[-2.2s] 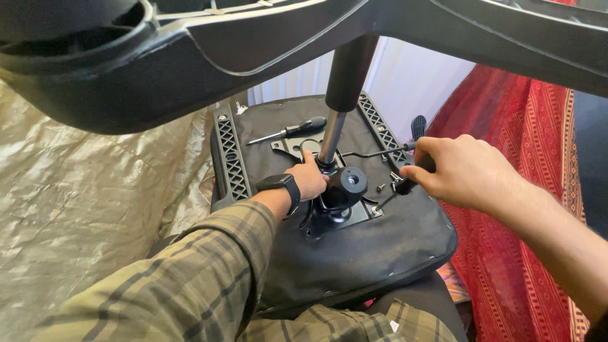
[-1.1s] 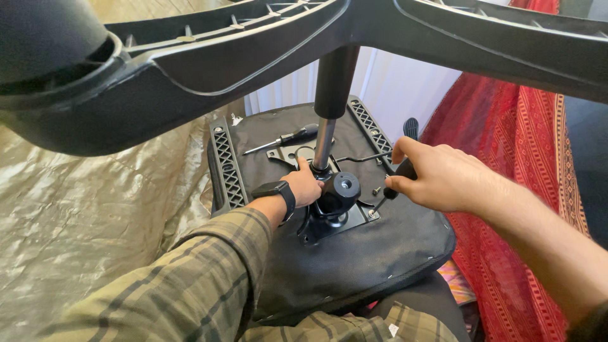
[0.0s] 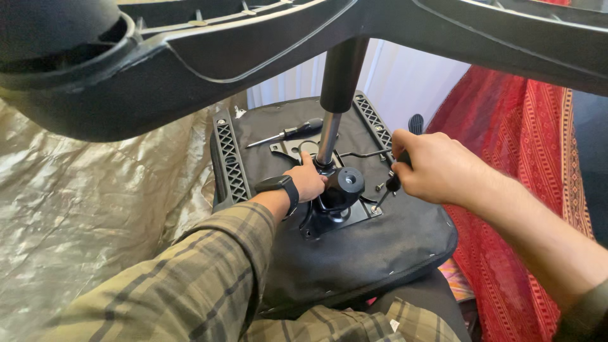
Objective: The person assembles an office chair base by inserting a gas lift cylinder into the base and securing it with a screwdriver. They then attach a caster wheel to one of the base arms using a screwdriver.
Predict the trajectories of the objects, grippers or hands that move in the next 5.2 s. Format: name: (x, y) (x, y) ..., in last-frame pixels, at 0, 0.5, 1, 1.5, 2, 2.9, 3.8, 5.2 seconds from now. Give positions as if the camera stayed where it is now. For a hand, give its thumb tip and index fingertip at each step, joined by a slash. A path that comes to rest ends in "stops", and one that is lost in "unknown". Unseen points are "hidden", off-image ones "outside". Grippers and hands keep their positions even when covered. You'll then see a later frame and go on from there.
large black-handled screwdriver: (394, 181) (398, 179) (399, 178) (437, 196) (445, 193) (389, 178) (399, 180) (424, 178)
handful of metal screws: (380, 186) (380, 186) (380, 186) (380, 186) (380, 186) hidden (382, 168) (393, 174)
left hand: (324, 180)/(299, 152) (324, 180)/(297, 151) (323, 180)/(297, 151) (319, 183)/(296, 153) (365, 252)/(344, 245) (388, 189)/(375, 173) (391, 197)/(380, 177) (392, 175)/(396, 178)
right hand: (392, 166)/(396, 154) (395, 168)/(407, 153) (391, 160)/(417, 157) (448, 204)/(449, 207) (420, 199)/(425, 205) (394, 192)/(388, 168) (393, 194)/(387, 192) (401, 173)/(397, 172)

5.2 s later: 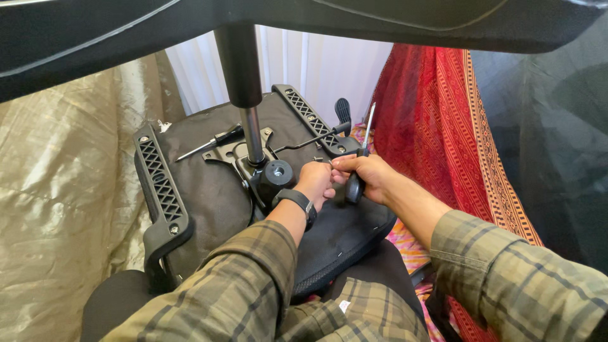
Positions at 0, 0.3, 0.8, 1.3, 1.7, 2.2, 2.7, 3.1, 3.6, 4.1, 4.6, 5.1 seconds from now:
large black-handled screwdriver: (360, 163) (357, 161) (328, 158) (331, 157) (340, 156) (323, 158) (333, 163) (339, 168) (336, 175) (337, 195) (339, 176) (306, 172)
handful of metal screws: (328, 165) (327, 181) (330, 195) (329, 201) (330, 196) (327, 220) (316, 223) (315, 222) (313, 220) (318, 210) (279, 198) (169, 196)
left hand: (332, 165)/(336, 168) (315, 163)/(329, 172) (325, 181)/(338, 186) (319, 184)/(337, 189) (324, 183)/(335, 187) (326, 202)/(337, 213) (315, 206)/(323, 214) (313, 202)/(321, 213) (311, 204)/(322, 211) (324, 194)/(332, 193) (289, 179)/(296, 188) (177, 160)/(191, 170)
right hand: (338, 163)/(335, 162) (333, 166)/(331, 167) (324, 167)/(323, 153) (322, 172)/(324, 170) (329, 164)/(330, 159) (332, 163)/(319, 147) (336, 169)/(335, 160) (340, 172)/(346, 163) (329, 188)/(335, 186) (317, 202)/(316, 206) (316, 178)/(326, 194) (291, 156)/(290, 189)

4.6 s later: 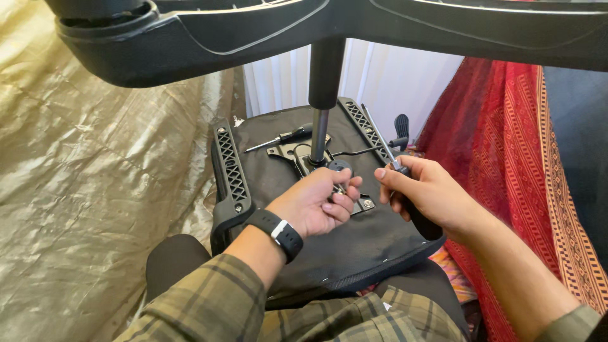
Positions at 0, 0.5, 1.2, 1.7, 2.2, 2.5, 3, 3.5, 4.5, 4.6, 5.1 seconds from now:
large black-handled screwdriver: (401, 173) (387, 159) (370, 88) (358, 134) (331, 118) (327, 115) (322, 106) (332, 113) (321, 124) (318, 127) (274, 47)
handful of metal screws: (338, 189) (259, 170) (191, 110) (204, 99) hidden hidden hidden hidden hidden hidden hidden
black office chair with wheeled base: (317, 161) (317, 161) (306, 165) (295, 158) (314, 161) (312, 157) (312, 153) (316, 156) (281, 110) (281, 99) (284, 31)
left hand: (350, 173)/(355, 181) (269, 142)/(279, 152) (187, 59)/(198, 97) (196, 44)/(205, 90) (206, 59)/(211, 99) (199, 43)/(209, 85) (205, 11)/(224, 64) (240, 19)/(247, 68) outside/(228, 10) outside/(229, 5) outside
right hand: (380, 173)/(386, 188) (378, 144)/(369, 173) (329, 96)/(335, 96) (333, 136)/(341, 139) (318, 120)/(339, 110) (315, 116)/(340, 105) (312, 108)/(338, 99) (322, 117)/(349, 105) (292, 128)/(311, 148) (288, 133)/(304, 153) (258, 59)/(291, 59)

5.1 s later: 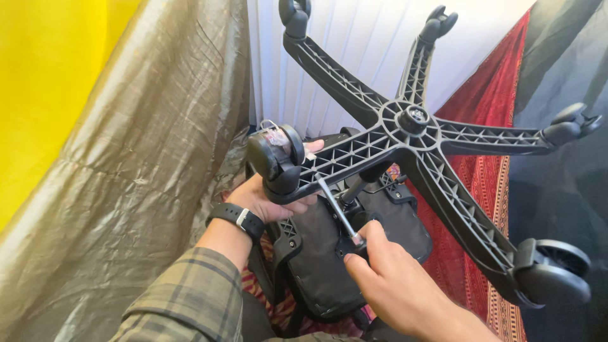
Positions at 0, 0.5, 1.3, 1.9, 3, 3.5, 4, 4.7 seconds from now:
large black-handled screwdriver: (359, 243) (339, 226) (358, 233) (362, 226) (334, 237) (357, 240) (324, 100) (324, 98)
black office chair with wheeled base: (350, 198) (363, 197) (373, 200) (382, 196) (371, 212) (356, 213) stops
black caster wheel: (275, 157) (275, 157) (275, 157) (275, 157) (262, 150) (270, 141) (291, 139) (283, 131)
left hand: (309, 149)/(311, 165) (293, 159)/(300, 163) (298, 178)/(305, 217) (282, 159)/(297, 198) (263, 162)/(282, 199) (242, 93)/(262, 136) (301, 95)/(290, 104) (310, 88)/(303, 101)
right hand: (354, 259)/(368, 250) (334, 248)/(352, 234) (353, 252)/(349, 219) (360, 245)/(364, 219) (331, 250)/(333, 231) (345, 252)/(354, 240) (294, 118)/(312, 103) (293, 111)/(305, 103)

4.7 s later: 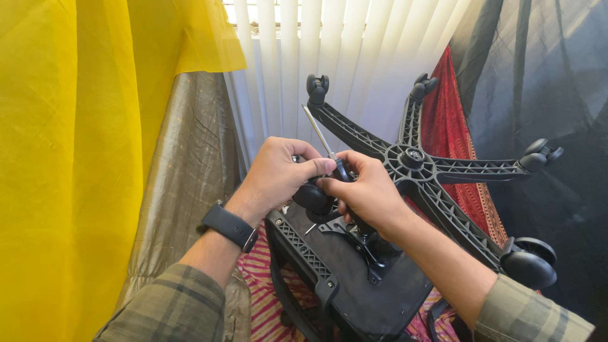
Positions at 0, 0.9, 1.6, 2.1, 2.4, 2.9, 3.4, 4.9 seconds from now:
large black-handled screwdriver: (338, 167) (361, 170) (347, 178) (319, 164) (313, 151) (304, 138) (313, 115) (340, 155)
black caster wheel: (313, 196) (317, 207) (311, 205) (305, 199) (304, 188) (303, 190) (293, 193) (304, 200)
tangle of thread and lint: hidden (333, 176) hidden hidden hidden (289, 161) (284, 160) (291, 131)
left hand: (328, 164)/(323, 171) (317, 181)/(319, 181) (302, 187)/(304, 175) (308, 175)/(320, 168) (293, 165)/(292, 166) (294, 168)/(301, 173) (290, 177)/(295, 171) (292, 122)/(297, 132)
right hand: (319, 182)/(323, 172) (334, 177)/(343, 166) (329, 187)/(332, 179) (313, 179)/(304, 171) (305, 168)/(304, 161) (294, 157)/(290, 145) (304, 144)/(299, 126) (319, 174)/(323, 160)

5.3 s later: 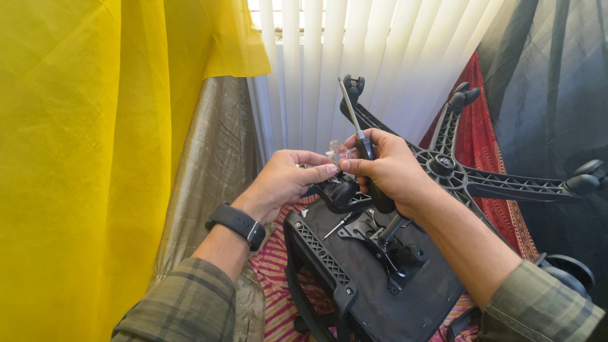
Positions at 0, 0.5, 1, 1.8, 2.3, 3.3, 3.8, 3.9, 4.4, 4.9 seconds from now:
large black-handled screwdriver: (364, 147) (370, 115) (363, 158) (367, 168) (374, 163) (370, 163) (372, 162) (372, 160) (363, 166) (383, 143)
tangle of thread and lint: (337, 154) (336, 153) (319, 163) (327, 115) (337, 94) (294, 118) (229, 158) (226, 160) hidden hidden
left hand: (331, 167)/(334, 167) (328, 178)/(329, 170) (313, 168)/(312, 177) (323, 120)/(317, 123) (341, 100)/(342, 100) (293, 113)/(295, 118) (223, 162)/(222, 158) (219, 161)/(217, 157) (321, 185)/(315, 159) (339, 207)/(331, 163)
right hand: (341, 162)/(347, 149) (347, 129)/(352, 117) (333, 174)/(352, 172) (348, 199)/(340, 173) (352, 189)/(345, 168) (346, 159)/(347, 170) (352, 162)/(353, 168) (352, 161)/(353, 167) (339, 186)/(336, 175) (355, 154)/(358, 154)

